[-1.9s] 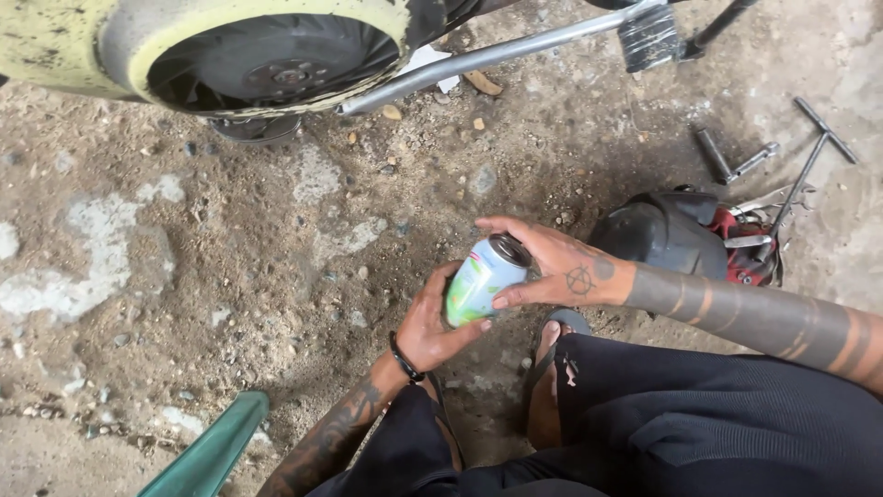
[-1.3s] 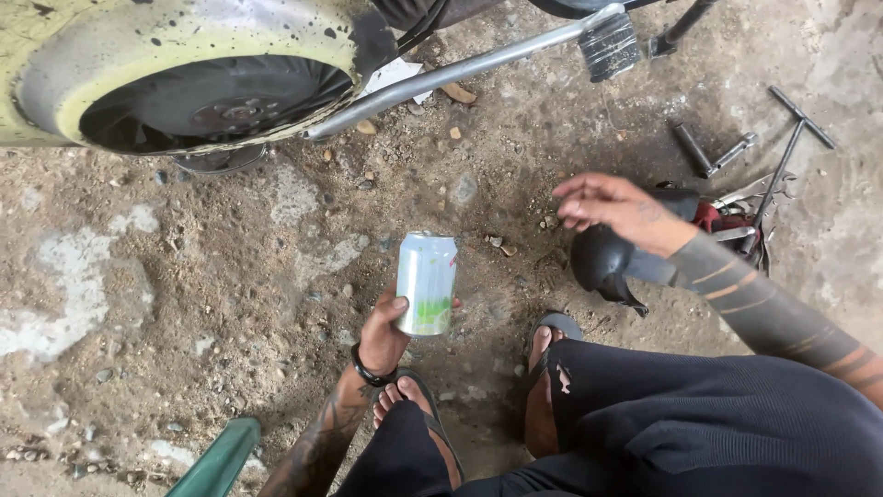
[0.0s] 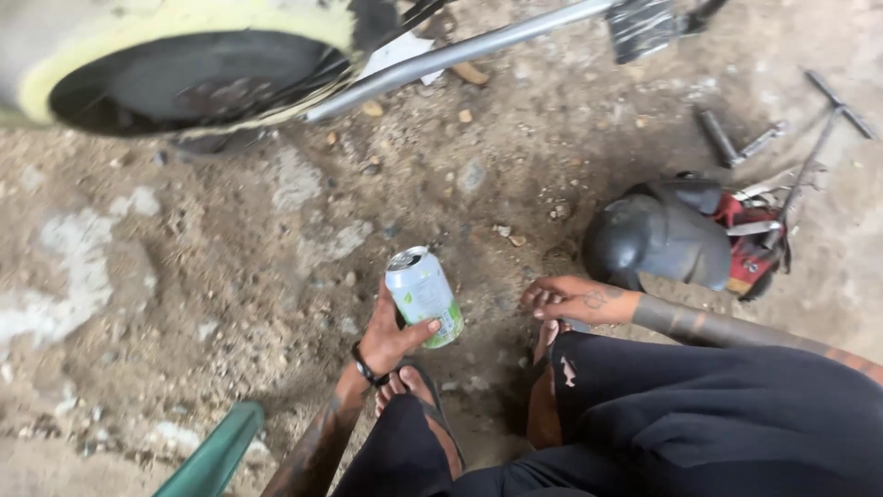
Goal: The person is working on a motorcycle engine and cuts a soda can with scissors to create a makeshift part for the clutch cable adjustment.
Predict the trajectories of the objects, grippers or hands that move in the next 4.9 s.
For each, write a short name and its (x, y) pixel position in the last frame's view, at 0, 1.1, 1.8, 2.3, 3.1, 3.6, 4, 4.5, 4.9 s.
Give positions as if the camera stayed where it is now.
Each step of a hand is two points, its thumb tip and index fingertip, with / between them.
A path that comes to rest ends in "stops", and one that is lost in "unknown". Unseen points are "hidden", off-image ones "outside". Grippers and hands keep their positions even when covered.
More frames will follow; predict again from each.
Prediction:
green and white soda can: (424, 297) (435, 304) (430, 299) (450, 320) (465, 333) (435, 305) (478, 292) (487, 297) (486, 308)
left hand: (446, 322)/(409, 275) (429, 337)/(418, 274) (451, 336)/(409, 266) (420, 318)/(476, 295) (448, 367)/(464, 300) (435, 337)/(411, 276) (461, 317)/(445, 270) (493, 337)/(460, 279) (477, 340)/(466, 289)
right hand: (531, 314)/(525, 300) (468, 333)/(439, 287) (465, 318)/(452, 280) (483, 271)/(468, 251) (500, 296)/(469, 271) (496, 333)/(454, 259) (491, 328)/(455, 254) (496, 331)/(482, 284) (504, 314)/(481, 256)

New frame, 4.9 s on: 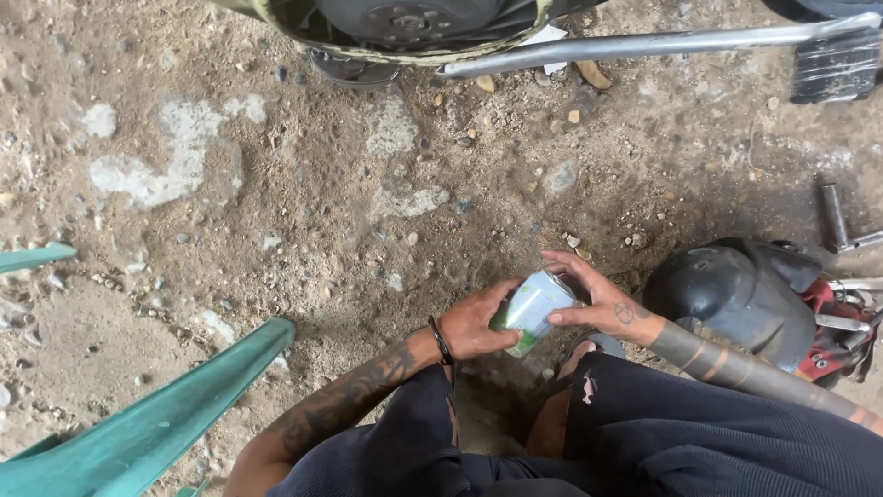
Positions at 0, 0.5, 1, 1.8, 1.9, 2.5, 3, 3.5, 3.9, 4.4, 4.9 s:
green and white soda can: (535, 309) (532, 300) (521, 328) (586, 181) (599, 169) (601, 177) (605, 177) (609, 180) (616, 185) stops
left hand: (520, 336)/(521, 285) (522, 326)/(508, 282) (514, 352)/(506, 302) (515, 298)/(511, 251) (510, 297)/(507, 256) (501, 299)/(502, 266) (499, 305)/(498, 270) (491, 299)/(477, 306) (483, 303)/(469, 311) (513, 272)/(512, 273) (499, 248)/(505, 244)
right hand: (551, 321)/(544, 258) (549, 307)/(544, 270) (529, 311)/(530, 306) (584, 213)/(592, 151) (598, 198)/(608, 138) (598, 205)/(606, 142) (602, 210)/(622, 131) (604, 198)/(635, 129) (630, 230)/(652, 178) outside outside

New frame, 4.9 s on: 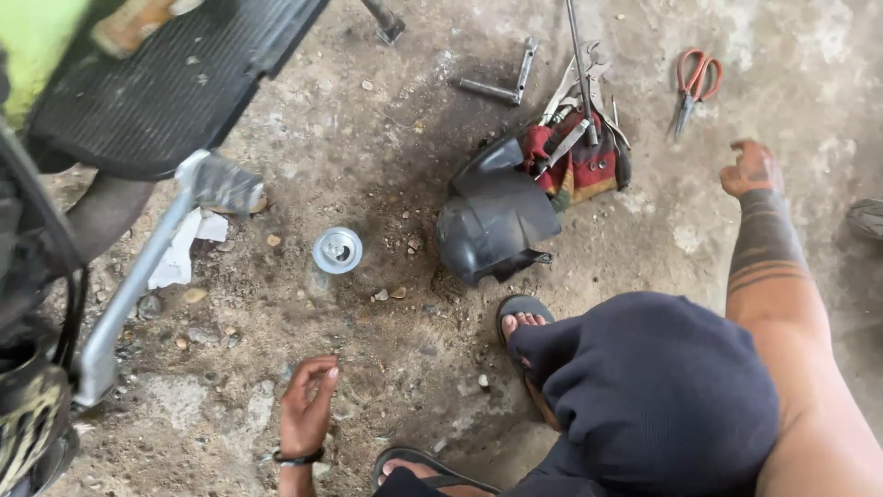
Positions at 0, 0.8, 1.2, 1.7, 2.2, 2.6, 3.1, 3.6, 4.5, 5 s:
green and white soda can: (337, 251) (337, 251) (329, 274) (347, 435) (338, 453) (308, 409) (297, 363) (309, 351) stops
orange-handled scissors: (693, 90) (733, 4) (720, 40) (673, 90) (431, 414) outside (236, 496) (210, 478) (180, 467) (198, 444)
left hand: (332, 373)/(335, 363) (343, 294)/(325, 245) (333, 300)/(305, 268) (312, 484)/(286, 416) outside/(291, 456) (310, 452)/(284, 421) (315, 382)/(266, 381) (332, 373)/(281, 370) stops
right hand: (730, 163)/(730, 140) (706, 120)/(710, 98) (718, 121)/(713, 125) (691, 151)/(698, 119) (510, 303)/(448, 241) (447, 385)/(476, 378) (370, 389)/(380, 382) (330, 355)/(328, 356) (341, 337)/(326, 333) (307, 359)/(305, 364)

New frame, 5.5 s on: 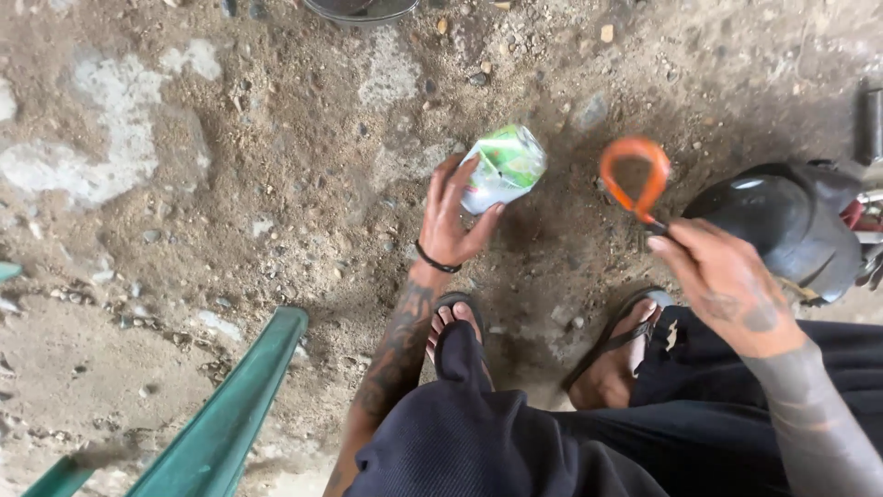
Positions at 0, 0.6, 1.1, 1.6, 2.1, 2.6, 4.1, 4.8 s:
green and white soda can: (499, 168) (456, 221) (446, 239) (393, 233) (431, 248) (459, 249) (517, 249) (543, 243)
orange-handled scissors: (646, 207) (543, 220) (545, 218) (604, 268) (531, 340) (523, 331) (571, 332) (597, 320)
left hand: (500, 206)/(473, 160) (466, 269)/(381, 208) (458, 283)/(355, 228) (401, 276)/(328, 214) (397, 276)/(383, 210) (443, 281)/(416, 230) (497, 303)/(462, 252) (522, 288)/(485, 211)
right hand: (649, 244)/(668, 256) (572, 221)/(566, 195) (542, 244)/(572, 202) (587, 314)/(589, 276) (542, 383)/(503, 356) (545, 359)/(507, 368) (543, 360)/(549, 351) (561, 339)/(581, 324)

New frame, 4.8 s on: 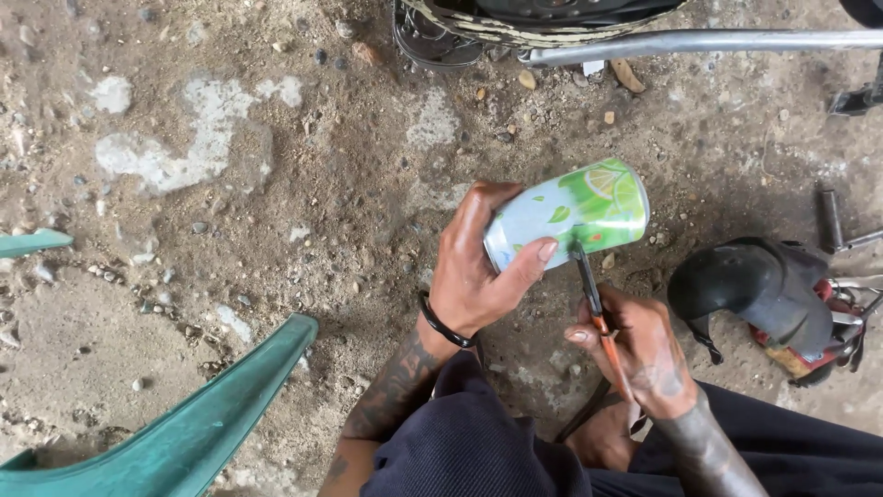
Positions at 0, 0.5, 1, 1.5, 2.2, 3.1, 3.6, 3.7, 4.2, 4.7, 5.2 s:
green and white soda can: (567, 217) (597, 223) (599, 226) (603, 227) (613, 232) (613, 232) (626, 239) (628, 245) (622, 240) (628, 242) (607, 230)
orange-handled scissors: (602, 323) (614, 310) (619, 314) (624, 328) (624, 325) (617, 324) (632, 333) (631, 344) (626, 340) (633, 347) (612, 338)
left hand: (549, 247)/(521, 196) (582, 251)/(556, 191) (586, 270)/(560, 203) (578, 282)/(571, 215) (588, 291)/(581, 225) (589, 263)/(572, 196) (598, 293)/(584, 213) (600, 300)/(585, 219) (597, 293)/(591, 222) (593, 305)/(600, 254) (574, 270)/(571, 200)
right hand: (570, 331)/(585, 333) (581, 320)/(590, 332) (598, 329)/(597, 338) (603, 349)/(608, 354) (594, 338)/(603, 347) (593, 336)/(593, 344) (605, 345)/(608, 355) (597, 356)/(612, 361) (596, 345)/(604, 367) (608, 362)/(617, 371) (595, 352)/(596, 361)

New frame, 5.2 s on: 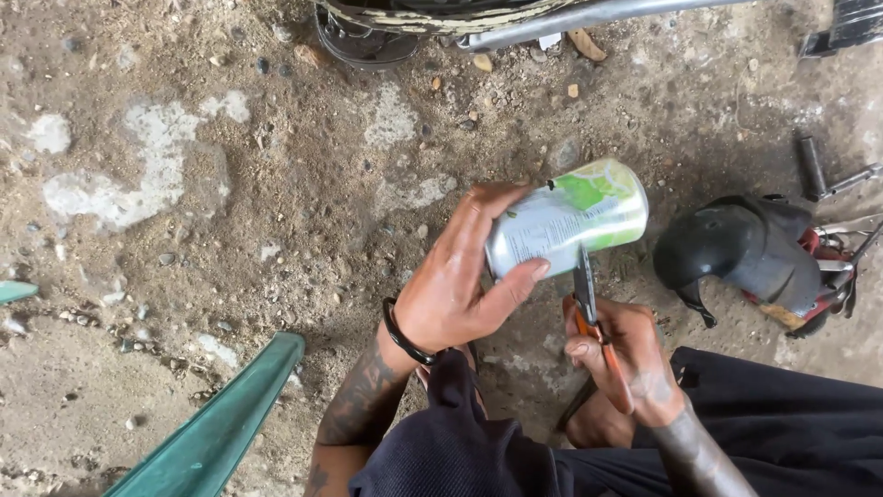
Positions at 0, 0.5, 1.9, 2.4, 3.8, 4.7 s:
green and white soda can: (568, 222) (563, 229) (578, 246) (581, 242) (548, 233) (552, 227)
left hand: (540, 268)/(528, 195) (535, 283)/(521, 200) (546, 305)/(543, 233) (549, 301)/(547, 231) (512, 299)/(531, 246) (514, 285)/(536, 239)
right hand: (575, 346)/(582, 351) (564, 348)/(579, 349) (582, 354)/(591, 363) (577, 335)/(595, 352) (568, 358)/(598, 364) (570, 336)/(607, 367)

